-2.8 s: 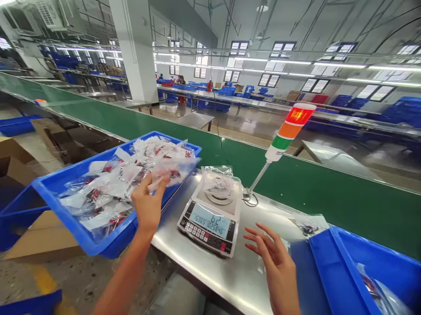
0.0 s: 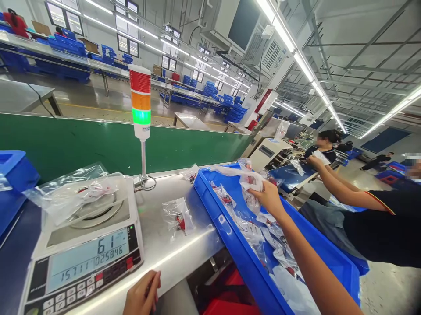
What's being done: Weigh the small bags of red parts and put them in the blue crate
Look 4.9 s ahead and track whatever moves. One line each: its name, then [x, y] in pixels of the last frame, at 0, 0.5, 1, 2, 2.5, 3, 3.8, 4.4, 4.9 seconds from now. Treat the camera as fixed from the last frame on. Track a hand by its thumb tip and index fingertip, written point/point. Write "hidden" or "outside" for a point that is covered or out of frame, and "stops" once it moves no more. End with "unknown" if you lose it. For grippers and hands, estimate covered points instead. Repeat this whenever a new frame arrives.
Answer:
clear bag of red parts: [78, 197] [78, 197] [78, 197] [78, 197] [78, 197] [78, 197] outside outside outside
bunch of clear bags of red parts: [249, 186] [180, 210] [179, 210] [185, 213] hidden hidden hidden hidden hidden
clear bag of red parts: hidden hidden hidden [235, 199] [185, 202] [149, 206] [83, 212] stops
right hand: [247, 189]/[246, 177] [190, 219]/[181, 204] [195, 242]/[182, 210] [230, 197]/[227, 195] [196, 206]/[195, 197] unknown

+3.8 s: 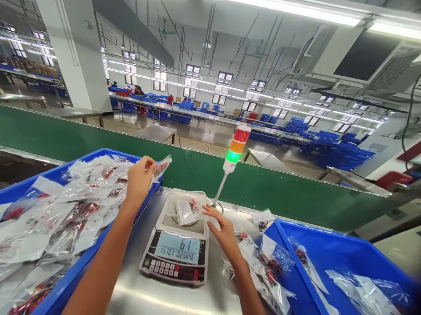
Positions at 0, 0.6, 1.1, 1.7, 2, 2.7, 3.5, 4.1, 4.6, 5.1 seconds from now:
clear bag of red parts: [160, 168] [133, 247] [133, 248] stops
clear bag of red parts: [189, 210] [189, 210] [189, 210] [189, 200] [119, 178] hidden hidden hidden hidden hidden
clear bag of red parts: hidden [229, 232] [229, 232] [224, 207] [187, 207] [187, 207] [194, 207] [169, 220] [196, 305] [225, 258]
clear bag of red parts: hidden hidden hidden hidden hidden [226, 232] [232, 216] [188, 202] stops
left hand: [157, 166]/[157, 167] [121, 256]/[121, 255] [150, 240]/[151, 235] [179, 195]/[182, 195] [113, 174]/[107, 172] [171, 218]/[174, 209] [191, 205]/[195, 204] [147, 221]/[143, 219] [173, 292]/[170, 314] [183, 229]/[188, 217]
right hand: [206, 220]/[201, 215] [238, 251]/[232, 243] [239, 258]/[235, 250] [243, 199]/[242, 199] [214, 213]/[212, 211] [231, 240]/[230, 236] [248, 198]/[244, 203] [199, 241]/[196, 227] [217, 294]/[214, 308] [241, 254]/[242, 253]

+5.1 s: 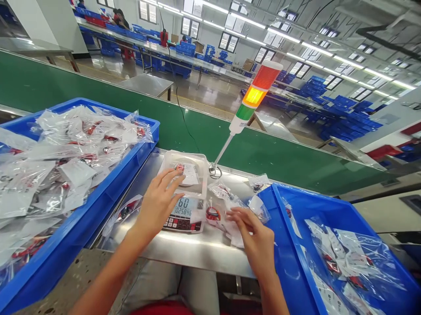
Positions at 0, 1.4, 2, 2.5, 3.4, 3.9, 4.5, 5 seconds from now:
clear bag of red parts: [222, 217] [236, 157] [252, 184] [220, 203] [217, 227] [212, 235] [240, 202] [195, 166]
clear bag of red parts: [185, 172] [185, 172] [185, 172] [185, 172] [185, 172] [185, 172] [187, 165] [170, 123]
left hand: [180, 192]/[186, 180] [173, 143]/[177, 144] [180, 146]/[186, 149] [199, 188]/[195, 202] [191, 208]/[191, 211] [195, 226]/[201, 223] [190, 145]/[188, 148] [158, 116]/[162, 118]
right hand: [239, 214]/[240, 212] [245, 171]/[245, 171] [259, 196]/[260, 200] [239, 208]/[233, 221] [241, 222]/[230, 227] [239, 252]/[223, 222] [261, 209]/[253, 206] [216, 159]/[208, 162]

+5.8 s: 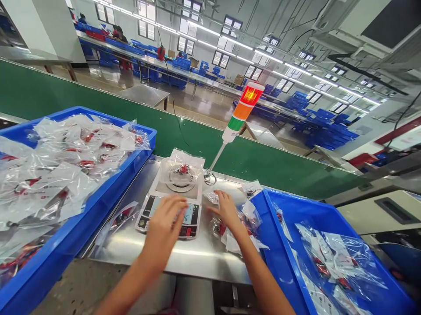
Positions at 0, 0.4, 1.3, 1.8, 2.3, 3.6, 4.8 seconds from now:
clear bag of red parts: [120, 219] [120, 219] [120, 219] [120, 219] [120, 219] [126, 212] [182, 181]
clear bag of red parts: [184, 166] [184, 166] [184, 166] [188, 169] [148, 128] hidden hidden
clear bag of red parts: hidden [231, 188] [203, 218] [233, 188] [181, 172] [181, 169] [214, 232]
left hand: [181, 209]/[189, 209] [204, 240]/[213, 243] [190, 210]/[190, 217] [191, 153]/[194, 153] [134, 116]/[138, 117] [124, 214]/[122, 205] [209, 225]/[205, 213]
right hand: [213, 202]/[214, 193] [233, 192]/[230, 193] [220, 218]/[219, 215] [245, 191]/[245, 189] [198, 162]/[199, 160] [221, 183]/[223, 176] [230, 224]/[232, 229]

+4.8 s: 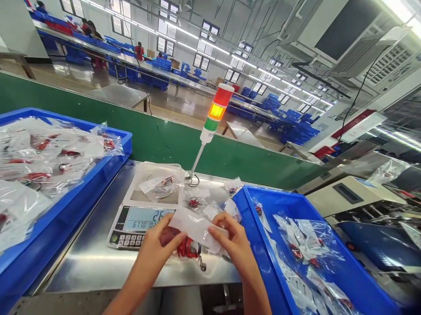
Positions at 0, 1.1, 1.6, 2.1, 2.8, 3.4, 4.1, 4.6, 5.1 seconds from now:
clear bag of red parts: [158, 186] [158, 186] [158, 186] [158, 186] [158, 186] [158, 186] [158, 186] [92, 152] [86, 218]
clear bag of red parts: hidden [224, 223] [205, 218] [191, 239] [172, 252] [170, 266] [204, 236] [164, 177] [159, 185]
left hand: [186, 231]/[183, 218] [188, 246]/[190, 252] [197, 234]/[187, 222] [180, 232]/[175, 239] [152, 232]/[153, 234] [155, 237]/[157, 245] [158, 206]/[159, 194] [47, 154]/[60, 152] [45, 213]/[49, 216]
right hand: [207, 227]/[211, 232] [223, 215]/[220, 212] [224, 227]/[217, 216] [205, 233]/[200, 238] [189, 239]/[186, 230] [187, 241]/[179, 246] [222, 235]/[222, 230] [179, 178]/[172, 174] [195, 211]/[195, 198]

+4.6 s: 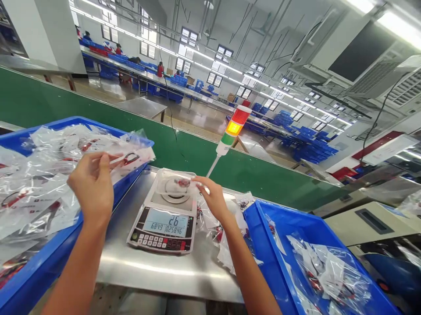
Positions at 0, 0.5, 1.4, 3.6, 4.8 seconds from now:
clear bag of red parts: [132, 157] [119, 213] hidden hidden hidden
clear bag of red parts: [184, 184] [178, 190] [173, 166] hidden hidden
clear bag of red parts: hidden [212, 210] [210, 181] [176, 193] [176, 193]
left hand: [107, 157]/[113, 155] [99, 203]/[97, 206] [155, 169]/[160, 168] [121, 232]/[128, 229] [125, 214]/[127, 205]
right hand: [199, 186]/[192, 182] [211, 219]/[211, 207] [224, 177]/[220, 179] [231, 233]/[230, 224] [221, 235]/[221, 227]

